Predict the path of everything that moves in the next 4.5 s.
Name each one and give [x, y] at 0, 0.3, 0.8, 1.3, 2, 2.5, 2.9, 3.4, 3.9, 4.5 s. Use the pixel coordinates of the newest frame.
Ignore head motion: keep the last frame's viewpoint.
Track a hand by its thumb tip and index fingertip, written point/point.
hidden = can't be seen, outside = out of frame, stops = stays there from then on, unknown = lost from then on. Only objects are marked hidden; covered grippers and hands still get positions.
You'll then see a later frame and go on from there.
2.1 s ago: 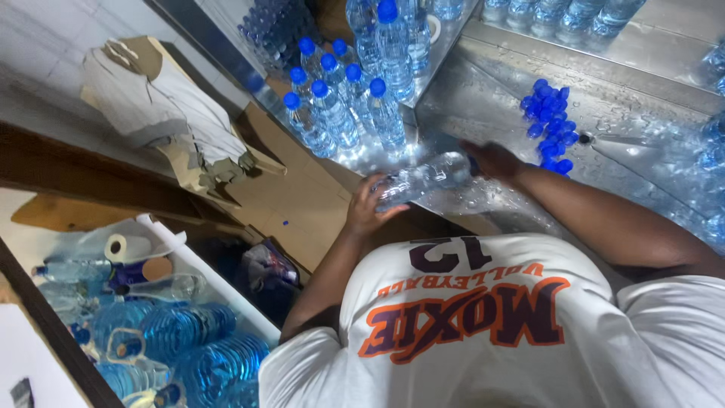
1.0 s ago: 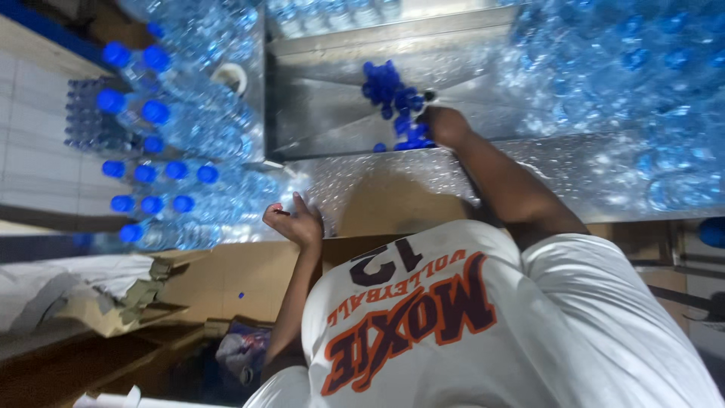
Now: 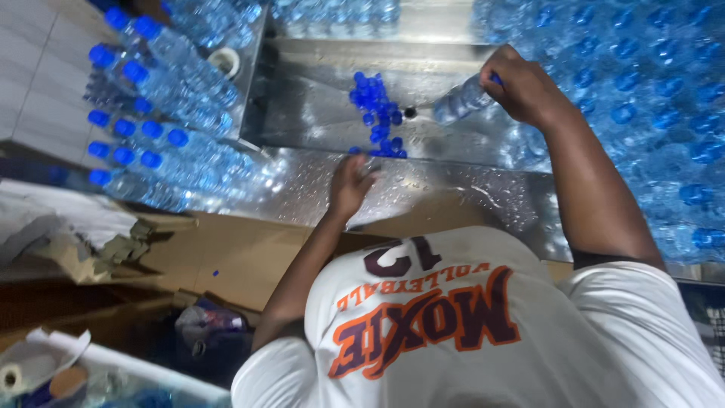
clear water bottle with blue cap: [466, 99] [392, 165] [383, 174] [385, 177] [331, 174] [292, 187] [226, 202] [183, 200] stops
left hand: [376, 173]/[364, 159] [411, 177]/[388, 136] [406, 179]/[388, 150] [407, 183]/[387, 154] [306, 175]/[292, 166] [269, 194]/[257, 195] [249, 219]/[218, 210] [253, 203]/[202, 211] [238, 210]/[210, 217] [277, 191]/[266, 195]
right hand: [484, 84]/[486, 87] [395, 140]/[400, 143] [343, 161]/[349, 162] [382, 160]/[387, 163] [373, 124]/[364, 126] [337, 137]/[325, 141] [228, 182]/[237, 175] [304, 205]/[296, 189] [345, 172]/[334, 162] [439, 91]/[438, 76]

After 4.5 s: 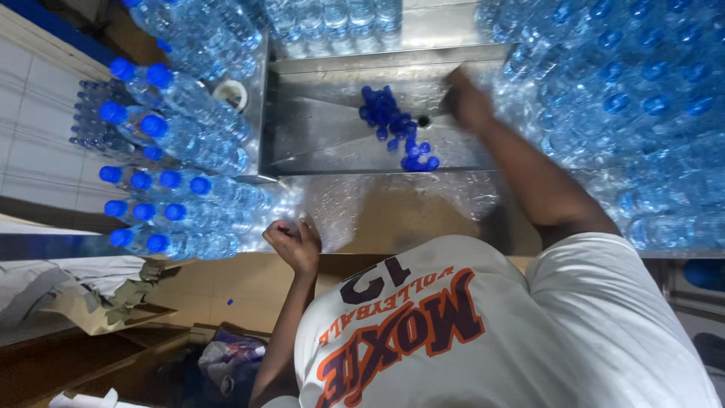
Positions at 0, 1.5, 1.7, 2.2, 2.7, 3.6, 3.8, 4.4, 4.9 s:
clear water bottle with blue cap: hidden [424, 197] [410, 206] [358, 215] [329, 198] [281, 2] [287, 17] stops
pile of blue bottle caps: [393, 122] [393, 122] [393, 122] [393, 122] [393, 122] [393, 122] [393, 122] [393, 122] [442, 126]
left hand: [298, 220]/[286, 225] [373, 201]/[372, 207] [354, 212]/[361, 212] [307, 224]/[306, 221] [314, 221]/[295, 205] [321, 233]/[321, 202] [317, 217]/[324, 200] [350, 188]/[359, 181] [347, 198]/[356, 190]
right hand: [450, 95]/[447, 79] [455, 139]/[436, 143] [437, 158]/[425, 163] [381, 161]/[383, 165] [361, 143]/[372, 161] [288, 26]/[307, 4] [320, 48]/[326, 46] [415, 128]/[427, 103] [410, 125]/[410, 115]

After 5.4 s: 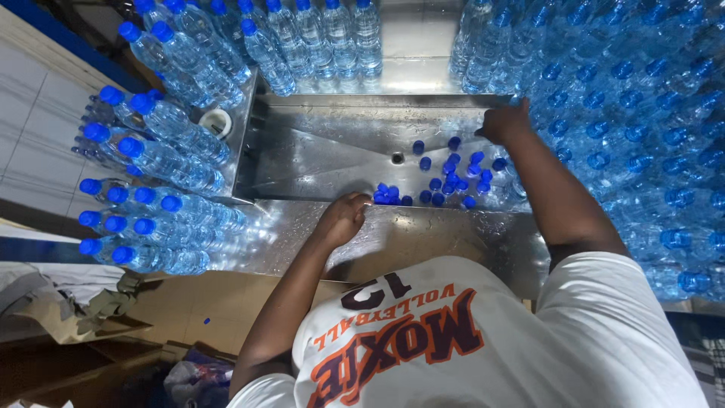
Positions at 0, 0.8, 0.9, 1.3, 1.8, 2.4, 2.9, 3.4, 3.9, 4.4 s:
clear water bottle with blue cap: hidden [492, 66] [496, 72] [395, 210] [379, 217] [296, 177] [304, 51] [298, 68] stops
left hand: [359, 211]/[372, 203] [345, 232]/[357, 219] [354, 221]/[358, 213] [352, 209]/[352, 204] [336, 211]/[335, 214] [281, 203]/[269, 189] [297, 227]/[279, 186] [309, 226]/[301, 187] [354, 220]/[348, 181] [357, 218]/[348, 188]
right hand: [473, 127]/[488, 123] [497, 31]/[497, 14] [487, 57]/[485, 46] [427, 165]/[418, 166] [407, 173]/[404, 175] [341, 174]/[325, 174] [303, 76]/[329, 53] [382, 135]/[385, 119] [473, 60]/[460, 78] outside

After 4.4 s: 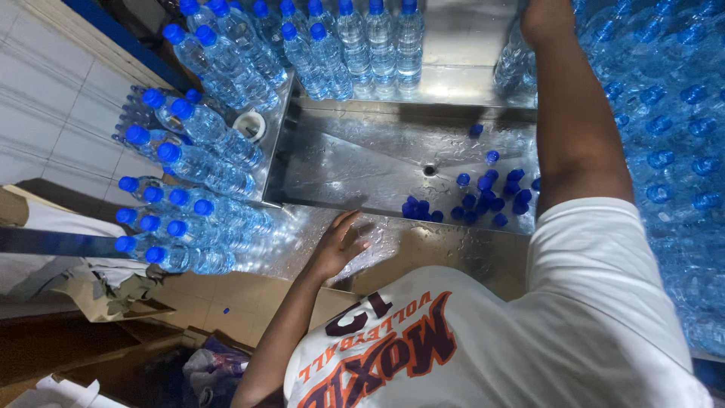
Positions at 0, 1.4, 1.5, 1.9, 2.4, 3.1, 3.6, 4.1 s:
clear water bottle with blue cap: [515, 54] [374, 228] [372, 228] [370, 232] [366, 231] [352, 145] [320, 25] [326, 64]
left hand: [367, 246]/[361, 214] [394, 221]/[381, 212] [393, 221]/[381, 214] [391, 224]/[379, 219] [395, 231]/[362, 200] [374, 159]/[350, 138] [348, 29]/[318, 5] [354, 78]/[313, 44]
right hand: [505, 19]/[514, 4] [344, 198]/[333, 205] [339, 200]/[327, 203] [342, 201]/[329, 201] [330, 211]/[316, 210] [385, 69]/[384, 66] unknown

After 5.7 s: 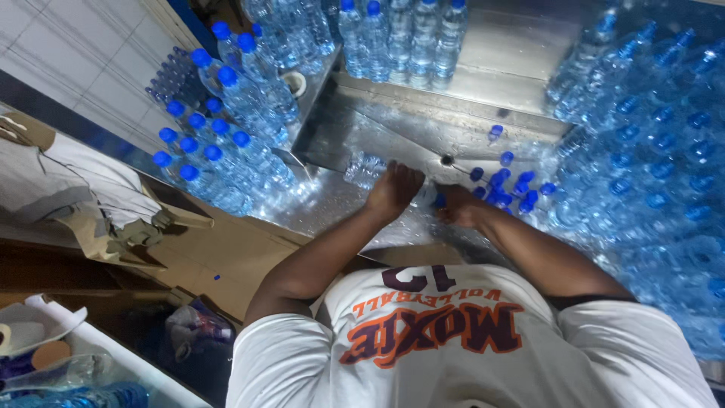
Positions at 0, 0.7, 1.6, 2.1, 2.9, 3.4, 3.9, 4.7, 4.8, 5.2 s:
clear water bottle with blue cap: [393, 180] [406, 92] [402, 54] stops
clear water bottle with blue cap: hidden hidden hidden hidden [487, 84] [446, 161] [440, 186] [435, 94] [450, 73] [435, 51]
left hand: [406, 183]/[411, 181] [385, 137]/[368, 84] [378, 171]/[371, 142] [415, 181]/[408, 154] [396, 148]/[403, 149] [413, 164]/[403, 162] [394, 176]/[395, 180] [402, 160]/[391, 116] [393, 164]/[381, 119] [367, 178]/[356, 141]
right hand: [435, 192]/[435, 193] [403, 71]/[424, 62] [483, 142]/[489, 130] unknown

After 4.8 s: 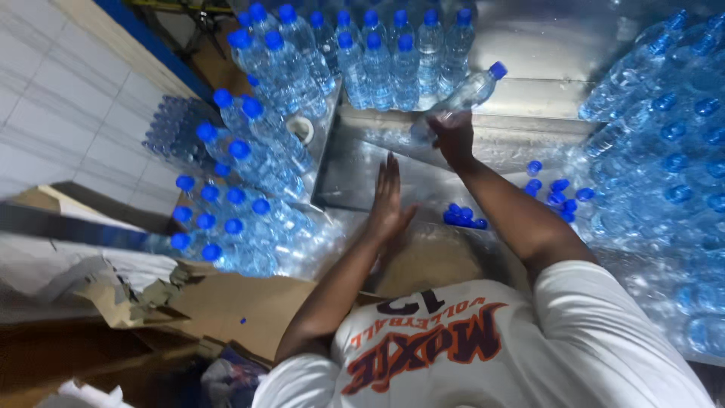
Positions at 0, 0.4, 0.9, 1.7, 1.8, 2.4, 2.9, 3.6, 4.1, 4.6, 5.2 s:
clear water bottle with blue cap: [462, 100] [437, 73] [426, 88] stops
clear water bottle with blue cap: hidden hidden hidden [582, 96] [555, 112] [449, 227] [450, 242] [456, 239] [469, 223] [431, 241] [396, 215]
left hand: [415, 202]/[396, 160] [388, 219]/[371, 182] [411, 217]/[401, 186] [442, 224]/[432, 201] [462, 221]/[448, 194] [467, 231]/[446, 214] [471, 237]/[446, 220] [476, 252]/[452, 225] [418, 218]/[425, 213] [385, 224]/[388, 232] [368, 256]/[384, 256]
right hand: [422, 115]/[445, 110] [417, 96]/[454, 74] [448, 212]/[454, 205] [575, 76]/[579, 75] [559, 101]/[560, 102] [412, 212]/[411, 206] [413, 223]/[406, 218] [454, 240]/[452, 227] [509, 206]/[504, 205] [474, 237]/[478, 215] [410, 175]/[419, 186]

